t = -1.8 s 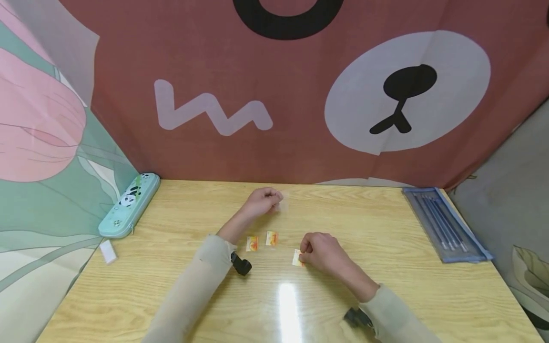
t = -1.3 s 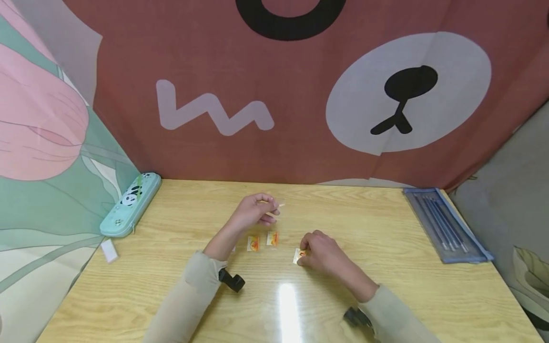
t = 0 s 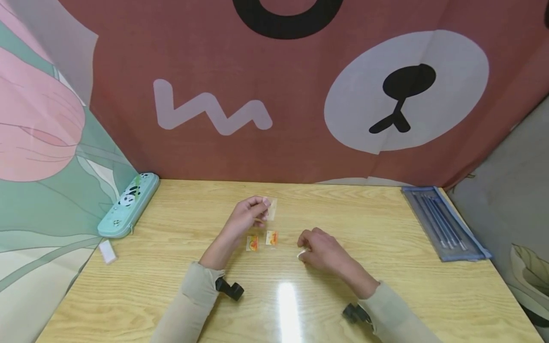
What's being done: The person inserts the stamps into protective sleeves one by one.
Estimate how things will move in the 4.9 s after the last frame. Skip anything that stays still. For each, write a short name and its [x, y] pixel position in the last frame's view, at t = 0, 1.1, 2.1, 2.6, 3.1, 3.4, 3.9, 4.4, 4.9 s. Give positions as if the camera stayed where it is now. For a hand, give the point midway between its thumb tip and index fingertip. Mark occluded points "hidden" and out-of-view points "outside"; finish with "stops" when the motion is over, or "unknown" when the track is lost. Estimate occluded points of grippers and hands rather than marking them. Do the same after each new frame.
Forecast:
yellow and orange stamp: [302, 252] [301, 252] [302, 236] [301, 227] [316, 213] [323, 209] [323, 207] [317, 205] [315, 208]
clear plastic stamp sleeve: [270, 210] [268, 209] [278, 226] [291, 231] [288, 225] [286, 222] [287, 217] [281, 212] [283, 211]
left hand: [272, 205] [270, 204] [284, 216] [296, 226] [290, 222] [289, 220] [289, 213] [287, 210] [287, 208]
right hand: [303, 254] [308, 253] [308, 239] [306, 226] [321, 209] [327, 204] [327, 204] [321, 205] [318, 207]

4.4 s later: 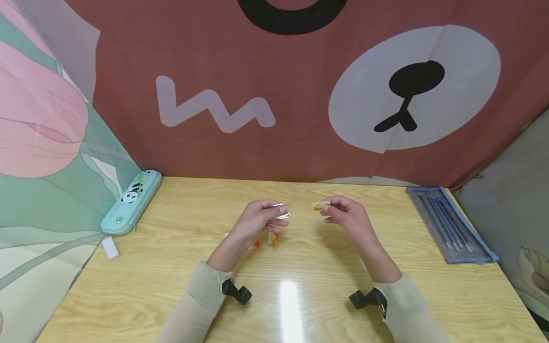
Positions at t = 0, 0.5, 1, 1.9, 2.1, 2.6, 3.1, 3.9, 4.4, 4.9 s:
yellow and orange stamp: [320, 205] [317, 208] [315, 208] [311, 206] [311, 205] [309, 207] [308, 211] [312, 216] stops
clear plastic stamp sleeve: [283, 212] [286, 211] [290, 209] [291, 209] [291, 209] [292, 209] [292, 211] [297, 213] stops
right hand: [324, 205] [321, 207] [320, 208] [316, 214] [315, 213] [313, 216] [314, 221] [318, 227] stops

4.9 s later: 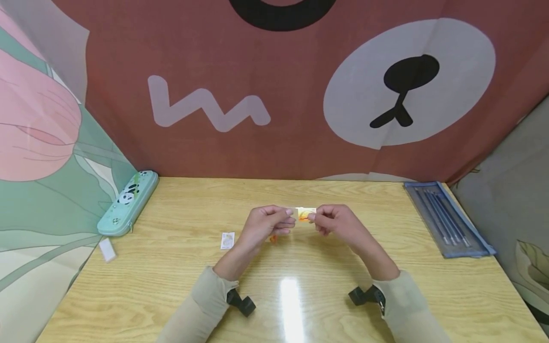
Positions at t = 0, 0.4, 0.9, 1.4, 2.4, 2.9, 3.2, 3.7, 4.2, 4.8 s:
right hand: [315, 222] [310, 219] [314, 209] [317, 207] [317, 208] [316, 208] stops

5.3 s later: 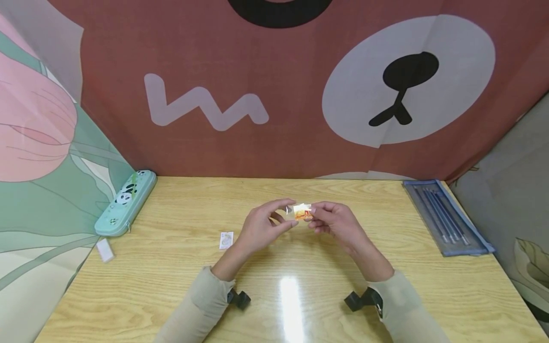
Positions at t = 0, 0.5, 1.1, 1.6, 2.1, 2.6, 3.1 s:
yellow and orange stamp: [302, 212] [301, 214] [300, 215] [299, 215] [297, 215] [306, 216] [298, 231]
clear plastic stamp sleeve: [295, 212] [296, 215] [296, 216] [296, 216] [295, 215] [304, 217] [298, 233]
left hand: [299, 213] [299, 215] [299, 217] [299, 216] [297, 217] [296, 214] [268, 203]
right hand: [311, 210] [310, 212] [309, 212] [311, 209] [308, 209] [311, 207] [300, 222]

